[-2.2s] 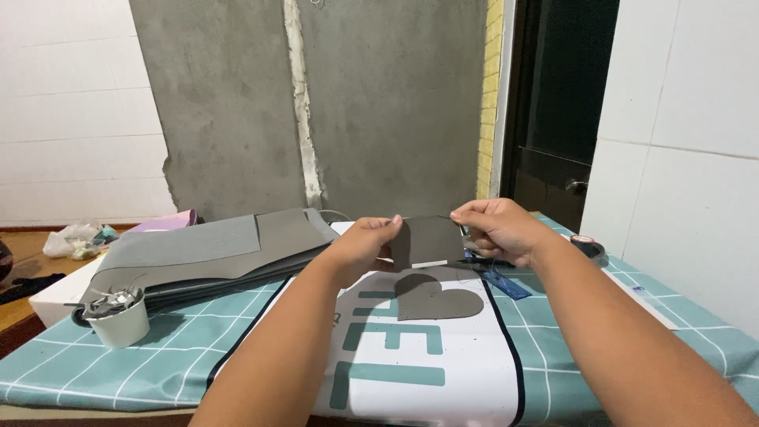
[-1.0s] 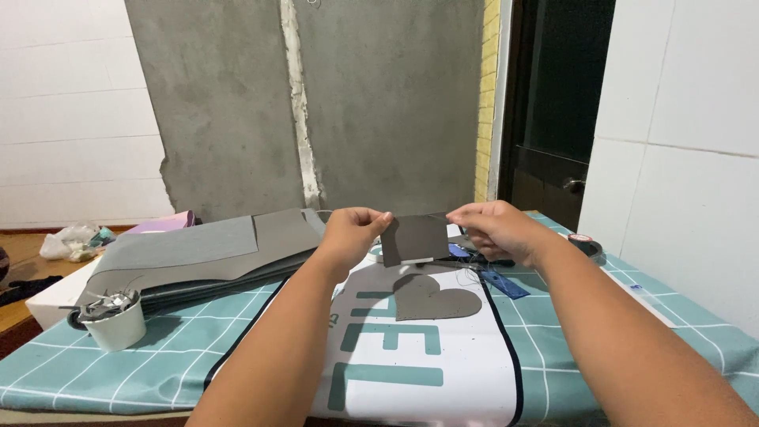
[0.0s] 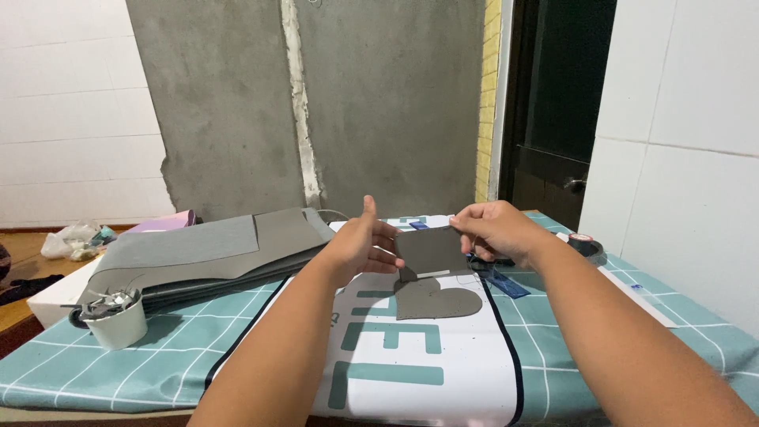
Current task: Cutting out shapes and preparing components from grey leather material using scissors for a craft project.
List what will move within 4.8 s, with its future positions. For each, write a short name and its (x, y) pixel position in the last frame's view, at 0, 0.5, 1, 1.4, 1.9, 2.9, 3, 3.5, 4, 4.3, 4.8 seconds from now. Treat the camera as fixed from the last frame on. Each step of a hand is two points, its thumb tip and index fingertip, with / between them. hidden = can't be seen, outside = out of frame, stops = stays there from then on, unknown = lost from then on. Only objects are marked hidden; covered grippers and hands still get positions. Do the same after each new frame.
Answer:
grey leather rectangle: (432, 253) (431, 255) (431, 254) (431, 254) (431, 254) (424, 217) (424, 218) (423, 248) (422, 254) (444, 263) (440, 272)
left hand: (361, 194)/(400, 236) (345, 190)/(404, 236) (343, 191)/(402, 238) (346, 191)/(402, 238) (348, 190)/(401, 238) (391, 227)/(383, 198) (393, 227)/(384, 198) (393, 231)/(391, 209) (397, 232)/(397, 214) (406, 255)/(412, 231) (404, 260)/(410, 247)
right hand: (455, 223)/(452, 230) (453, 205)/(453, 230) (452, 217)/(453, 235) (454, 218)/(451, 236) (456, 218)/(451, 234) (460, 228)/(455, 220) (461, 226)/(454, 221) (457, 234)/(454, 233) (446, 246)/(446, 251) (456, 242)/(458, 236) (459, 254)/(459, 245)

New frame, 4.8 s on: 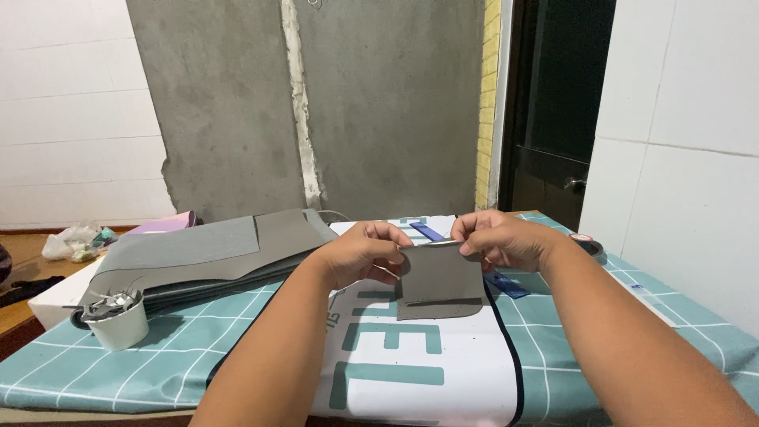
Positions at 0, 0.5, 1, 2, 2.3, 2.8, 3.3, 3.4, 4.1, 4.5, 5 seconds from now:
grey leather rectangle: (441, 273) (440, 276) (439, 277) (436, 282) (432, 283) (399, 233) (378, 223) (378, 223) (378, 221) (377, 205) (361, 190)
red-handled scissors: hidden hidden hidden hidden hidden (506, 254) (504, 255) (504, 255) (502, 256) (496, 219) (426, 242)
left hand: (405, 261)/(411, 247) (404, 264)/(410, 251) (403, 265)/(410, 254) (401, 263)/(411, 257) (423, 263)/(427, 264) (400, 234)/(404, 229) (366, 226)/(356, 213) (366, 227)/(356, 213) (366, 226)/(358, 209) (366, 212)/(363, 198) (352, 199)/(351, 189)
right hand: (459, 254)/(460, 245) (457, 256)/(457, 248) (458, 256)/(457, 250) (456, 265)/(451, 260) (448, 258)/(446, 254) (485, 206)/(493, 218) (520, 250)/(518, 256) (520, 248)/(517, 253) (522, 259)/(518, 259) (512, 234)/(519, 220) (417, 269)/(421, 252)

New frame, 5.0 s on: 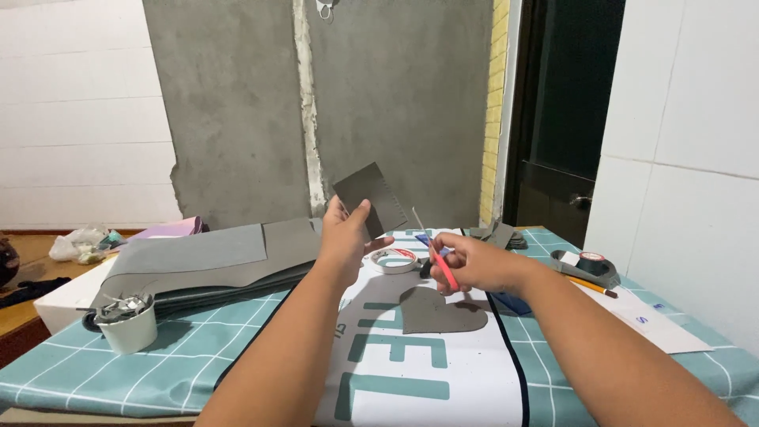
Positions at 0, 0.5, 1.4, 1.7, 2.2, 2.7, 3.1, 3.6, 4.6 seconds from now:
left hand: (361, 208)/(359, 199) (369, 209)/(369, 200) (375, 210)/(376, 201) (374, 212)/(374, 203) (375, 210)/(374, 200) (394, 214)/(381, 197) (405, 231)/(386, 203) (404, 233)/(389, 206) (389, 218)/(374, 209)

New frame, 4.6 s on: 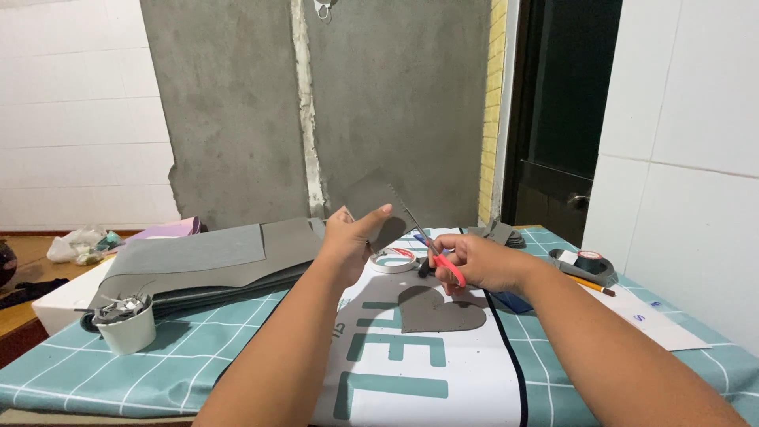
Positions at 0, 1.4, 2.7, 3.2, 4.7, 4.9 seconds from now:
left hand: (387, 218)/(372, 209) (403, 236)/(371, 210) (402, 228)/(379, 210) (406, 232)/(382, 214) stops

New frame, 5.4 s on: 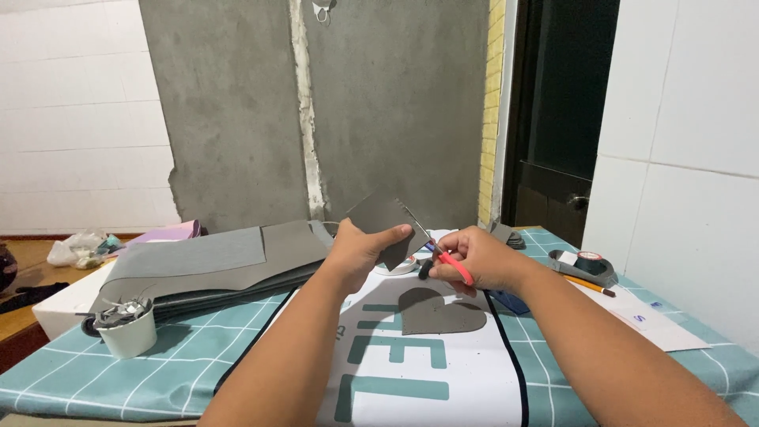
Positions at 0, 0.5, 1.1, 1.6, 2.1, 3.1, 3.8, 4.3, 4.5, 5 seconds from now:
grey leather rectangle: (387, 227) (386, 226) (389, 229) (389, 226) (397, 229) (391, 233) (347, 208) (403, 255) (417, 283) (426, 296)
red-handled scissors: (436, 248) (437, 248) (438, 247) (437, 245) (439, 245) (444, 236) (491, 222) (498, 231) (494, 235) (493, 235)
left hand: (407, 240)/(382, 221) (406, 240)/(385, 224) (411, 242)/(390, 223) (413, 240)/(389, 221) (423, 243)/(402, 226) (416, 247)/(388, 231) (369, 209)/(355, 208) (413, 262)/(413, 255) (424, 301)/(425, 281) (426, 323)/(435, 284)
right hand: (425, 279)/(437, 278) (424, 276)/(439, 277) (425, 278)/(434, 276) (425, 277)/(433, 275) (426, 278)/(439, 275) (432, 266)/(440, 260) (467, 226)/(483, 228) (492, 232)/(493, 241) (487, 241)/(491, 253) (489, 242)/(492, 249)

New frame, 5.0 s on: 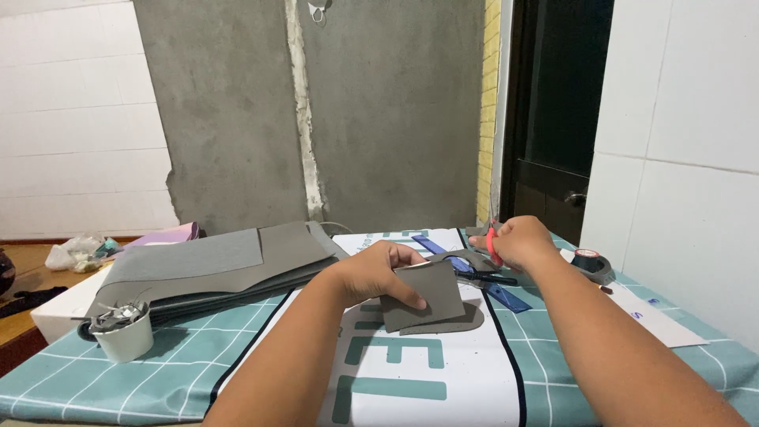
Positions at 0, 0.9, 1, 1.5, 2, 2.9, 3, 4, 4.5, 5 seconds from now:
grey leather rectangle: (425, 295) (422, 299) (421, 302) (421, 302) (415, 296) (343, 238) (361, 242) (400, 286) stops
red-handled scissors: (491, 234) (474, 228) (462, 242) (475, 224) (493, 262) hidden hidden (480, 275) hidden hidden
left hand: (424, 322)/(433, 283) (417, 270)/(419, 256) (399, 247)/(401, 240) (384, 245)/(384, 249) (396, 285)/(401, 276) (338, 224)/(335, 224) (349, 226)/(346, 226) (401, 255)/(398, 254) (419, 249)/(421, 245) (389, 244)/(389, 241)
right hand: (487, 241)/(490, 247) (463, 249)/(473, 236) (461, 261)/(462, 240) (478, 244)/(474, 221) (495, 265)/(501, 274) (449, 262)/(447, 260) (433, 277)/(429, 273) (439, 238)/(435, 250) (428, 250)/(423, 259) (430, 260)/(428, 255)

